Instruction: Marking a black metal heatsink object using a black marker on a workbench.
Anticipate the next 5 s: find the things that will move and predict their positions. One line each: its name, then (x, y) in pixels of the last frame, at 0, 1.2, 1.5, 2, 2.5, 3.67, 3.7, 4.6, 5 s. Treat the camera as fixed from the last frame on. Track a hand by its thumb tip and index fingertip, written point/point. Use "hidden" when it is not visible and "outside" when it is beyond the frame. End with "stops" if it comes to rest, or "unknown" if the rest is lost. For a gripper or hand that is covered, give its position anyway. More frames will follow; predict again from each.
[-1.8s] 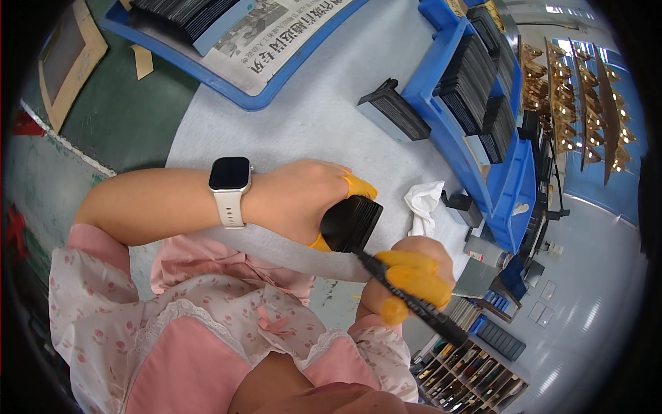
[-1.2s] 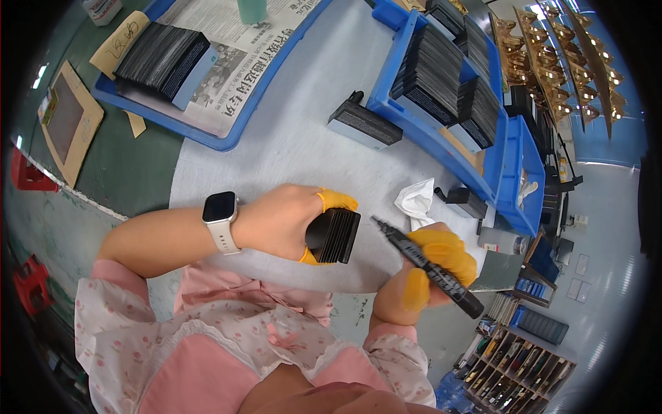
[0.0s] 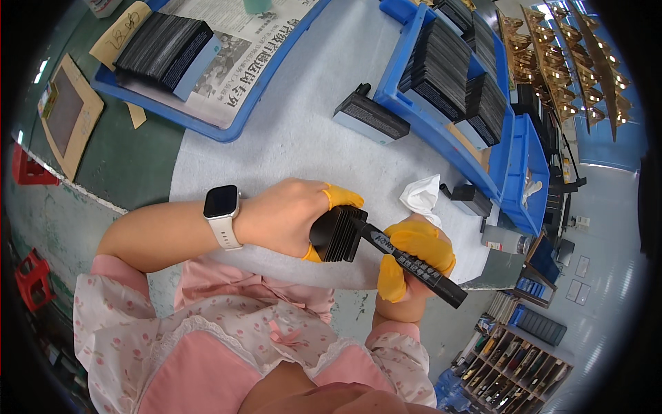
stack of thin black plates (heatsink-like): (338, 234) (343, 234) (343, 235) (339, 245) (339, 245) (341, 237) (341, 237) (337, 248) (332, 229)
black marker pen: (411, 263) (396, 302) (399, 295) (407, 280) (418, 277) (396, 306) (396, 305) (415, 274) (410, 216)
right hand: (367, 261)/(397, 238) (374, 290)/(378, 291) (376, 295)/(388, 278) (380, 287)/(400, 253) (385, 269)/(399, 253) (355, 322)/(362, 297) (357, 317)/(366, 290) (386, 275)/(407, 248) (358, 256)/(397, 197)

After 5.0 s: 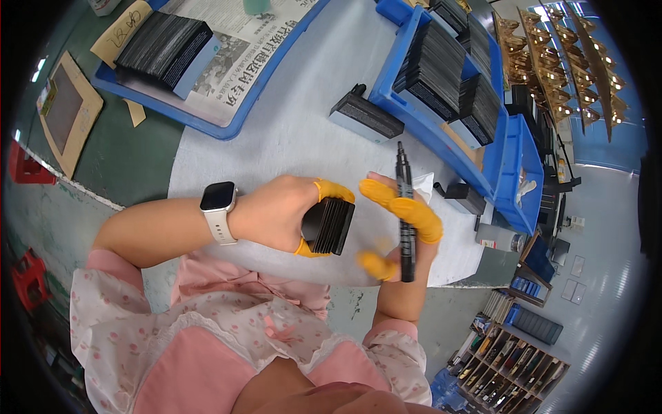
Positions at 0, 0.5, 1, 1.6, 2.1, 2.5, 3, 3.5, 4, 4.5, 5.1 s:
black marker pen: (405, 212) (386, 206) (378, 207) (386, 208) (387, 210) (389, 212) (391, 212) (392, 210) (394, 210) (453, 245) (411, 265)
left hand: (327, 247)/(349, 200) (336, 258)/(360, 182) (323, 250)/(350, 186) (323, 249)/(343, 193) (323, 250)/(342, 193) (324, 248)/(343, 192) (326, 242)/(344, 193) (328, 245)/(346, 192) (324, 245)/(346, 191) (323, 248)/(348, 196) (324, 248)/(350, 199)
right hand: (354, 251)/(393, 193) (332, 251)/(366, 202) (326, 245)/(360, 195) (331, 249)/(361, 200) (333, 251)/(364, 197) (337, 248)/(364, 196) (340, 247)/(364, 202) (340, 247)/(368, 205) (341, 250)/(371, 205) (435, 265)/(447, 220) (388, 276)/(384, 248)

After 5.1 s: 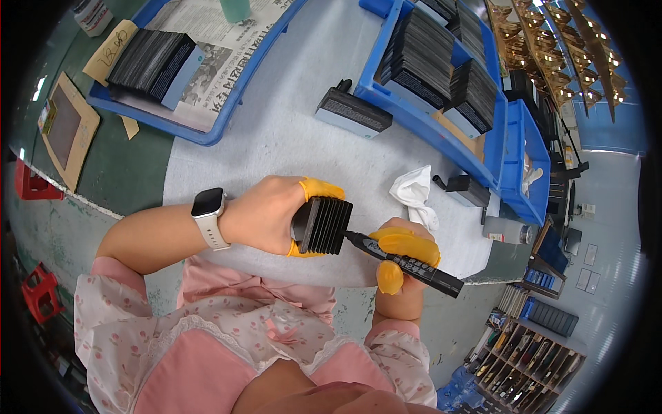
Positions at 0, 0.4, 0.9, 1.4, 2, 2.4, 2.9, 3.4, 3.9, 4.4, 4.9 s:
black marker pen: (404, 263) (405, 261) (411, 257) (407, 266) (401, 274) (398, 271) (404, 268) (404, 269) (398, 287) (398, 285) (391, 291)
right hand: (379, 275)/(377, 246) (373, 277)/(379, 241) (377, 269)/(390, 238) (378, 284)/(380, 245) (377, 284)/(378, 253) (379, 285)/(372, 258) (371, 277)/(376, 246) (370, 288)/(386, 246) (348, 303)/(367, 265) (357, 288)/(373, 253) (353, 282)/(362, 268)

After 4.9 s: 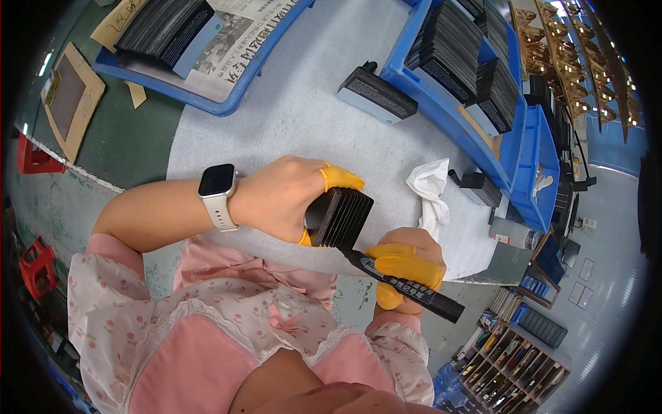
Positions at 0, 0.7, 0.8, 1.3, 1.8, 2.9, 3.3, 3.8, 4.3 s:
stack of thin black plates (heatsink-like): (339, 217) (339, 222) (339, 222) (339, 230) (337, 233) (338, 230) stops
black marker pen: (403, 285) (406, 286) (405, 286) (413, 281) (420, 274) (411, 287) (401, 289) (391, 297) (400, 293)
right hand: (367, 273)/(375, 258) (370, 271)/(381, 257) (367, 271)/(379, 259) (366, 272)/(389, 253) (378, 299)/(400, 238) (373, 268)/(378, 262) (366, 275)/(372, 262) (357, 298)/(362, 276) (365, 274)/(369, 271)

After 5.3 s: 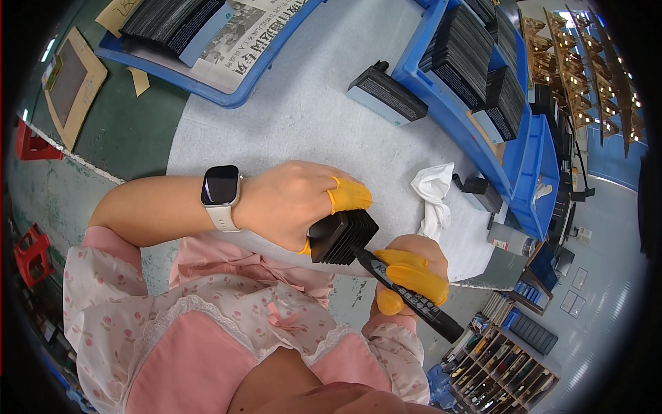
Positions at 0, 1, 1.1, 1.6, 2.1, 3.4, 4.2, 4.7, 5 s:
black marker pen: (408, 293) (412, 289) (409, 291) (397, 299) (387, 301) (396, 296) (402, 293) (414, 288) (410, 285)
right hand: (365, 274)/(381, 264) (375, 295)/(397, 260) (371, 294)/(392, 265) (366, 290)/(374, 283) (352, 309)/(365, 280) (366, 276)/(374, 278) (362, 281)/(371, 271) (384, 282)/(400, 245) (361, 299)/(384, 258)

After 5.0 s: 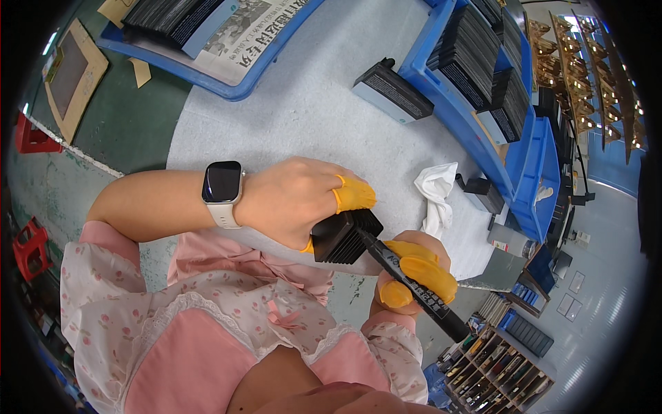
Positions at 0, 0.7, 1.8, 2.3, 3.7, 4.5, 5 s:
black marker pen: (413, 285) (411, 289) (407, 292) (396, 308) (386, 311) (390, 305) (395, 305)
right hand: (363, 299)/(387, 257) (370, 275)/(388, 254) (348, 301)/(367, 284) (346, 310)/(367, 282) (347, 327)/(362, 291) (349, 327)/(364, 289) (351, 312)/(368, 282)

